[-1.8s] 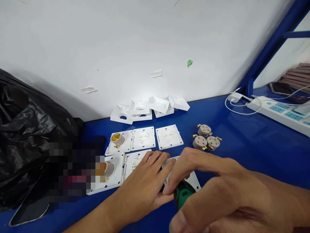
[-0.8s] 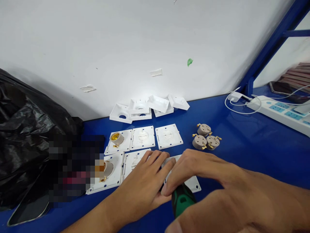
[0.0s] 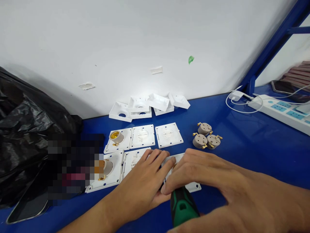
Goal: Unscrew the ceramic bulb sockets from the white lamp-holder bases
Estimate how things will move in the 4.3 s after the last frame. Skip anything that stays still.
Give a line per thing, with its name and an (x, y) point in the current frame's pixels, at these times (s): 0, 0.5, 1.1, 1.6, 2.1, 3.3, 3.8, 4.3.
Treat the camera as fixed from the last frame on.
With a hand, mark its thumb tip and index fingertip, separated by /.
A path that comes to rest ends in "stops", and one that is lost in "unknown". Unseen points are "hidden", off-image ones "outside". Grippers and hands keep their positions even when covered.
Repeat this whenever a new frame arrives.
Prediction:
green and black screwdriver: (183, 206) (184, 211) (182, 214) (182, 215) (182, 215) (181, 215) (180, 216) (179, 213)
left hand: (173, 188)/(176, 166) (171, 184)/(176, 167) (172, 182)/(176, 166) (172, 184)/(177, 167) (172, 185)/(178, 168) (171, 181)/(178, 166) (170, 182)/(178, 168) (169, 184)/(178, 166)
right hand: outside/(161, 208) (180, 230)/(166, 202) (177, 215)/(163, 198) (173, 208)/(162, 195) (172, 209)/(160, 196) (176, 209)/(162, 199) (180, 214)/(163, 202) (177, 209)/(160, 198)

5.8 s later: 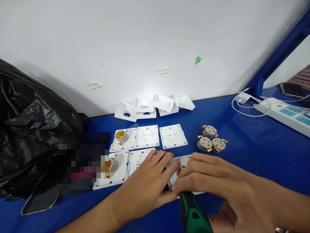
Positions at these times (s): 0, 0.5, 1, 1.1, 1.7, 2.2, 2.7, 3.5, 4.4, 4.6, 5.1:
green and black screwdriver: (193, 213) (196, 183) (197, 161) (194, 157) (191, 164) (196, 172) (200, 165) (199, 194) (200, 184) (201, 177) (204, 174)
left hand: (179, 184)/(181, 167) (184, 186)/(181, 167) (185, 189)/(180, 170) (185, 189)/(180, 169) (185, 189)/(183, 167) (190, 186)/(188, 166) (187, 181)/(187, 172) (190, 184)/(187, 170) (191, 187)/(188, 168) (190, 187)/(187, 171) (190, 186)/(188, 170)
right hand: (179, 217)/(174, 203) (187, 185)/(181, 177) (191, 171)/(192, 154) (192, 169)/(191, 149) (193, 174)/(179, 158) (198, 184)/(182, 164) (187, 175)/(184, 156) (205, 199)/(178, 197) (209, 197)/(185, 182) (209, 186)/(190, 173) (214, 183)/(190, 171)

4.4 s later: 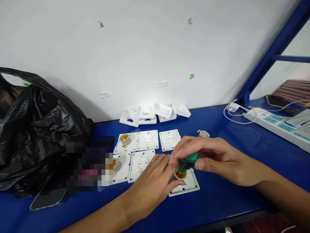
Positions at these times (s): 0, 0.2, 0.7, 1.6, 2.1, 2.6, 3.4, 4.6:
green and black screwdriver: (186, 162) (188, 158) (190, 156) (186, 149) (189, 153) (188, 152) (187, 155) (189, 164)
right hand: (194, 173)/(176, 158) (194, 167)/(180, 153) (197, 163)/(179, 152) (189, 157)/(172, 135) (191, 168)/(179, 148) (189, 164)/(180, 143) (193, 164)/(178, 150) (197, 189)/(182, 169)

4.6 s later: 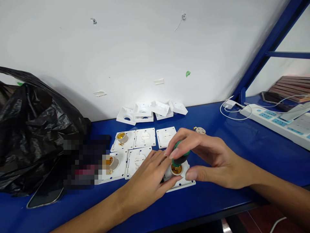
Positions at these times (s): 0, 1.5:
left hand: (179, 175)/(181, 163) (176, 175)/(179, 171)
right hand: (187, 180)/(171, 161) (188, 189)/(171, 185)

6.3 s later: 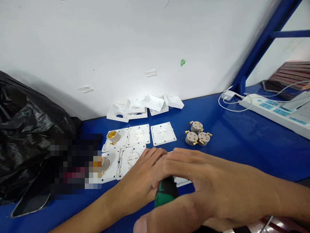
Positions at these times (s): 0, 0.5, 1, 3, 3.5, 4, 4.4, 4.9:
green and black screwdriver: (166, 193) (165, 199) (164, 212) hidden (165, 143) (165, 137) (155, 146) (159, 146)
right hand: (168, 205)/outside (172, 199)/outside (167, 210)/(146, 231) unknown

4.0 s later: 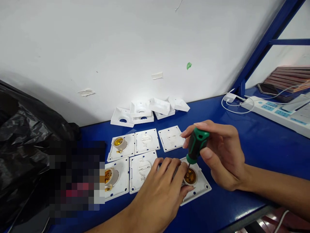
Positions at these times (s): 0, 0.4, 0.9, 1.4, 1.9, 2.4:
green and black screwdriver: (197, 145) (195, 157) (200, 157) (201, 162) (203, 168) (211, 172)
right hand: (200, 156)/(200, 130) (200, 173)/(194, 139) (203, 172)/(194, 139) (199, 179)/(194, 153) (208, 180)/(196, 158) (219, 187)/(209, 161)

